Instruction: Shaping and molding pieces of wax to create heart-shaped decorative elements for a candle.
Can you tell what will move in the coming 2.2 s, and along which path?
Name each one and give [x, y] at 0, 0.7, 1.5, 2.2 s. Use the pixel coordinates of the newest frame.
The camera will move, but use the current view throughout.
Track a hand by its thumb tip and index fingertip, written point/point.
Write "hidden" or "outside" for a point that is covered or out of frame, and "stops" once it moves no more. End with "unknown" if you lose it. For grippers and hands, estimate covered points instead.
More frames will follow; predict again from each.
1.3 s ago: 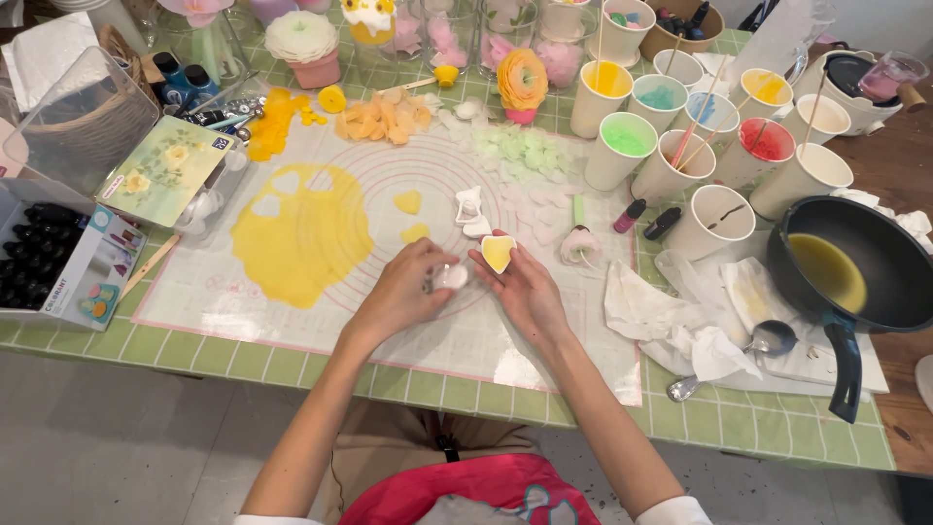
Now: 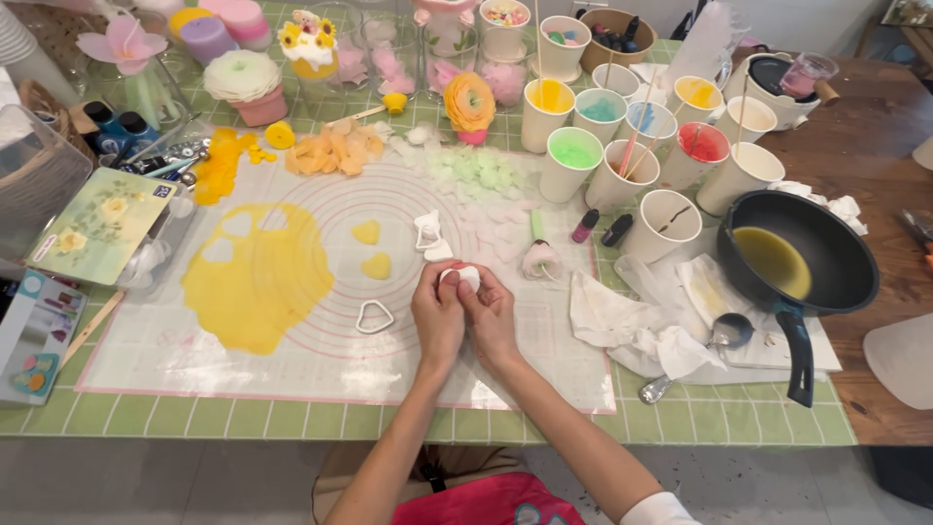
white silicone mold top half: [461, 276] [455, 269] [465, 268] [427, 281]
left hand: [452, 272]/[460, 265] [432, 261]/[448, 260] [462, 268]/[462, 256] [420, 268]/[421, 263]
right hand: [459, 281]/[455, 264] [446, 273]/[443, 258] [466, 271]/[458, 258] [454, 274]/[432, 254]

